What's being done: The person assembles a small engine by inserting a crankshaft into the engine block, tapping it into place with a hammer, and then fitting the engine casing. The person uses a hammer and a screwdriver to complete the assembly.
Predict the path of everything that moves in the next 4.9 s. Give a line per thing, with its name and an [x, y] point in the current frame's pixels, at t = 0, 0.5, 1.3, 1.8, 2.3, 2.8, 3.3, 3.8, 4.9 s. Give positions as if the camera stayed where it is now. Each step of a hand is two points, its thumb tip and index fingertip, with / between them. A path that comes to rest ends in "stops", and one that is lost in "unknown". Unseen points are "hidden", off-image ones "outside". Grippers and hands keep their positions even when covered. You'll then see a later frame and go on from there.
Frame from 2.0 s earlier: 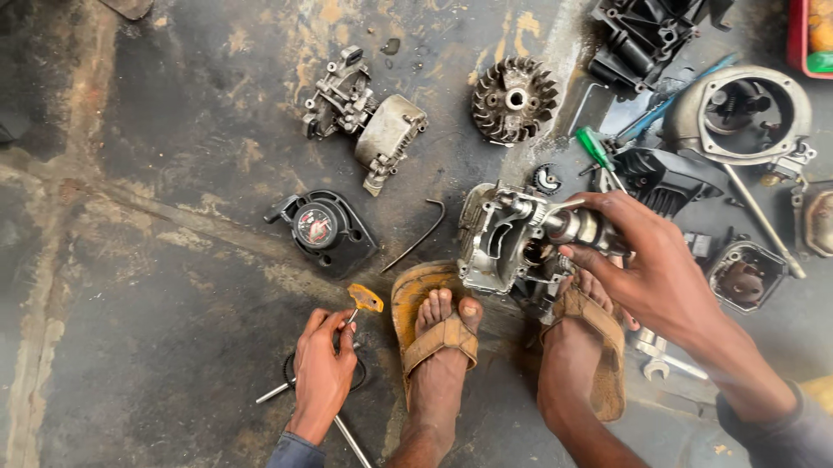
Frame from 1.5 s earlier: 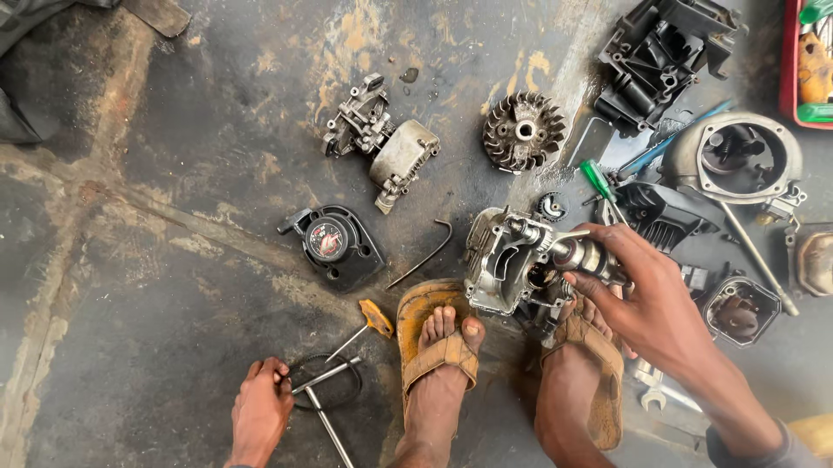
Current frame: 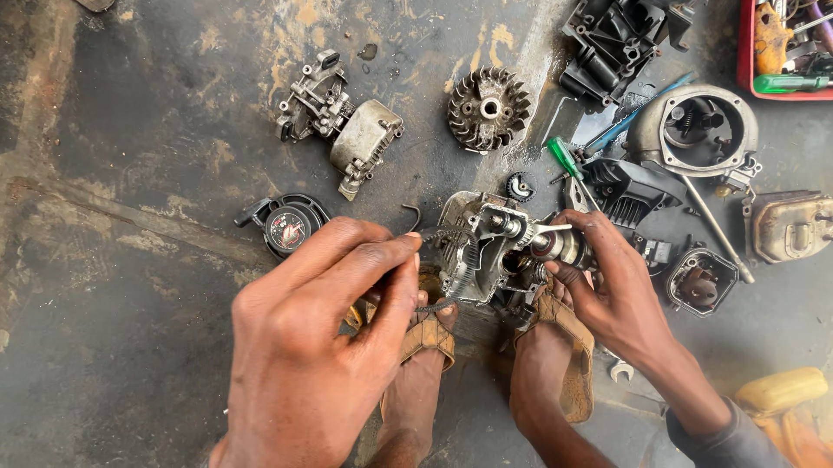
black rubber timing belt: [440, 266] [458, 260] [463, 238] [474, 216] [475, 223] [472, 217] [458, 217] [474, 267] [552, 311]
aluminium engine block: [484, 254] [488, 253] [492, 256] [496, 261] [499, 259] [496, 257] [495, 256] [497, 226] [468, 240]
steel crankshaft: [554, 243] [557, 246] [547, 243] [545, 245] [550, 245] [545, 242] [543, 250] [544, 245] [491, 246]
left hand: [409, 268]/[408, 238] [440, 258]/[437, 228] [466, 238]/[450, 219] [474, 225]/[465, 217] [475, 227]/[467, 224] [465, 243]/[463, 228] [471, 197]/[474, 182] [507, 262]/[516, 229] [549, 357]/[586, 285]
right hand: [545, 265]/[562, 216] [546, 267]/[561, 218] [542, 264]/[541, 224] [544, 264]/[538, 226] [546, 264]/[540, 226] [537, 263]/[535, 224] [535, 272]/[530, 228] [536, 266]/[537, 224] [516, 295]/[503, 235]

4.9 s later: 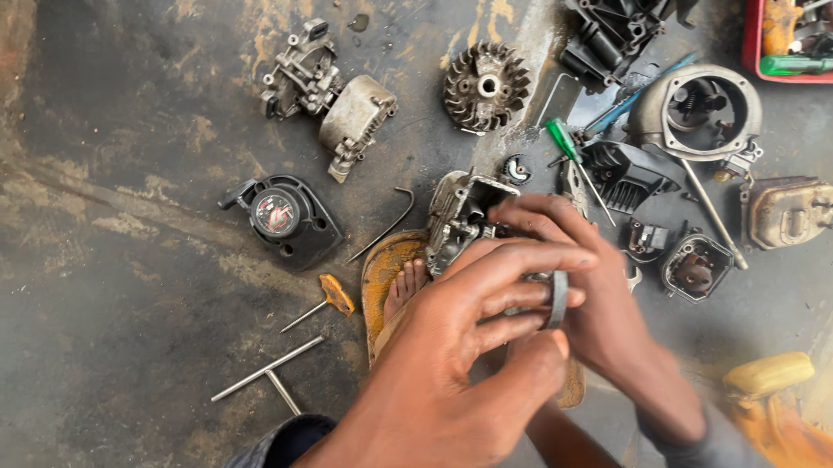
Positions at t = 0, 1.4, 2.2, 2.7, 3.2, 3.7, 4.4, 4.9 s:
black rubber timing belt: [557, 299] [513, 275] [485, 249] [471, 239] [476, 233] hidden hidden hidden
aluminium engine block: [466, 224] [477, 214] [481, 216] [476, 215] [480, 212] [476, 214] [493, 219] [491, 210]
steel crankshaft: [495, 230] [463, 257] [463, 257] [463, 257] [463, 257] [463, 257] [515, 250] [533, 255]
left hand: [557, 348]/[596, 272] [451, 255]/[472, 197] [459, 261]/[483, 210] [455, 275]/[470, 207] [466, 262]/[478, 208] [459, 257]/[471, 216] [466, 251]/[499, 213] [483, 257]/[495, 240]
right hand: [516, 281]/[503, 219] [504, 278]/[498, 247] [503, 295]/[508, 245] [493, 257]/[499, 229] [493, 257]/[502, 231] [485, 260]/[487, 236] [529, 293]/[547, 230] [523, 288]/[547, 227]

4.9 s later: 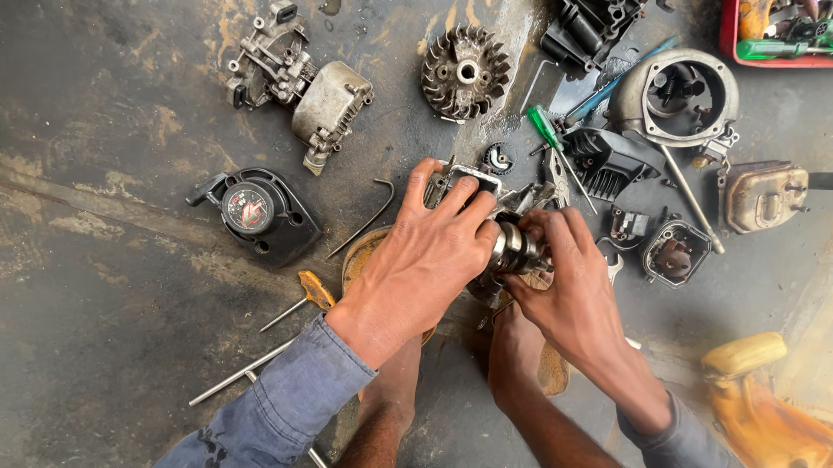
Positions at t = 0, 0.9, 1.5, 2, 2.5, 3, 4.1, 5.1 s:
yellow T-handle screwdriver: [311, 294] [311, 294] [311, 294] [311, 294] [311, 294] [311, 294] [517, 245] [520, 251]
aluminium engine block: [471, 202] [496, 243] [506, 226] [497, 231] [489, 213] [458, 196] stops
steel crankshaft: [514, 247] [540, 215] [550, 199] [537, 209] [526, 192] [528, 204] stops
pliers with reddish handles: [556, 185] [556, 185] [556, 185] [556, 185] [556, 185] [556, 185] [576, 229] [690, 384]
small shiny metal part: hidden [605, 252] [620, 243] [574, 293] [527, 344] [586, 305] [588, 316] [588, 316]
left hand: [464, 250]/[476, 232] [485, 228]/[531, 177] [512, 224]/[532, 163] [515, 228]/[514, 183] [498, 208]/[518, 158] [418, 206]/[409, 158] [498, 265]/[510, 225] [476, 251]/[507, 228]
right hand: [506, 280]/[529, 217] [547, 251]/[567, 194] [606, 241]/[611, 226] [582, 205]/[594, 200] [508, 342]/[510, 323] [559, 297]/[567, 275] [557, 265]/[586, 209] [568, 333]/[614, 309]

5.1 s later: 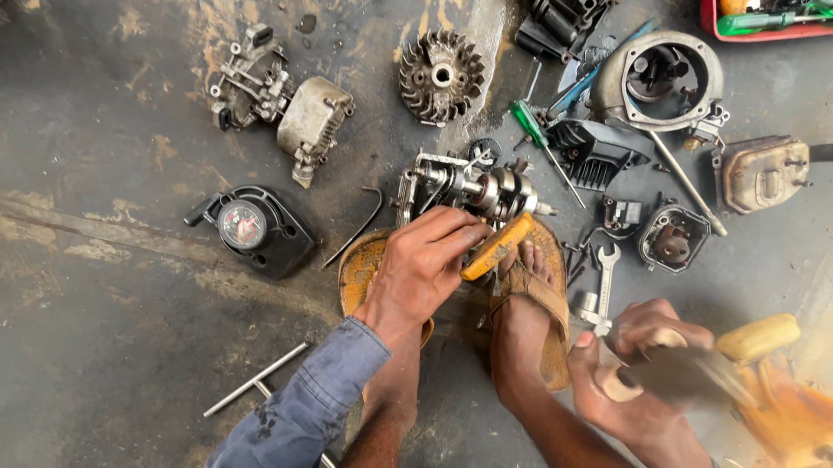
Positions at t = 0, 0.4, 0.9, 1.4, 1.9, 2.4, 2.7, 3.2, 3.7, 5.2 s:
yellow T-handle screwdriver: [497, 247] [493, 242] [496, 253] [491, 256] [475, 259] [390, 195] [323, 322] [320, 373] stops
aluminium engine block: [436, 195] [436, 195] [436, 195] [436, 195] [436, 195] [436, 195] [436, 195] [441, 212] [442, 199] [433, 201]
steel crankshaft: [501, 192] [501, 192] [501, 192] [501, 192] [501, 192] [501, 192] [501, 192] [485, 218] [490, 212] [483, 216]
pliers with reddish handles: [677, 371] [597, 323] [552, 303] [585, 332] [530, 268] [552, 216] [548, 228] stops
left hand: [457, 250]/[483, 225] [456, 250]/[480, 223] [458, 259]/[484, 231] [453, 262]/[478, 231] [455, 251]/[479, 224] [412, 236]/[414, 203] [306, 351]/[315, 318] [460, 265]/[429, 135] [463, 252]/[436, 124] [431, 229]/[421, 153]
right hand: [559, 325]/[602, 299] [557, 321]/[612, 305] [540, 333]/[582, 308] [541, 328]/[597, 310] [536, 318]/[573, 297] [549, 246]/[575, 214] [527, 253]/[550, 180] [473, 255]/[480, 178] [489, 229]/[485, 161] [485, 232]/[482, 184]

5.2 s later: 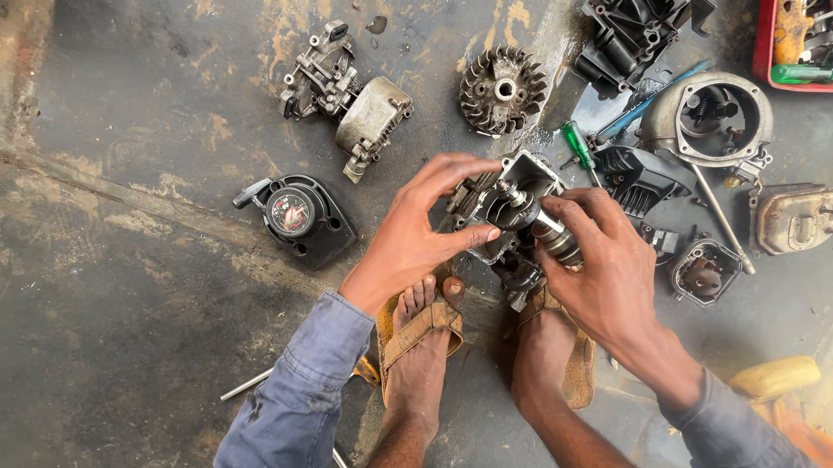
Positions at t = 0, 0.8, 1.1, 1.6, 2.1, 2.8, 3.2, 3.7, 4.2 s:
left hand: [498, 241]/[498, 167] [505, 210]/[506, 174] [527, 242]/[544, 207] [491, 212]/[539, 193] [498, 231]/[522, 203] [504, 233]/[527, 191] [489, 234]/[493, 185] [478, 230]/[486, 194] [486, 227]/[488, 195]
right hand: [542, 250]/[548, 203] [547, 273]/[544, 211] [547, 272]/[544, 211] [551, 273]/[545, 213] [550, 281]/[538, 210] [564, 278]/[567, 223] [576, 265]/[568, 219] [575, 263]/[561, 216] [570, 267]/[572, 216]

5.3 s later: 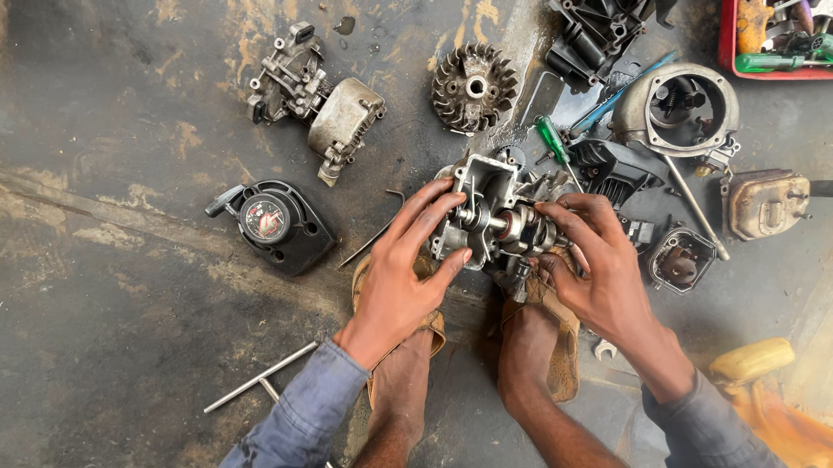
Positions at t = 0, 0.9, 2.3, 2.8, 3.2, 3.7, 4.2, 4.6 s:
left hand: [468, 255]/[461, 192] [459, 258]/[450, 202] [454, 220]/[437, 183] [456, 218]/[436, 191] [453, 205]/[442, 180] [451, 207]/[446, 184] [450, 209]/[443, 185] [451, 214]/[445, 190]
right hand: [553, 260]/[542, 205] [556, 253]/[533, 202] [540, 258]/[535, 201] [539, 256]/[534, 206] [533, 253]/[523, 184] [509, 249]/[516, 190] [516, 235]/[509, 189] [523, 235]/[516, 198]

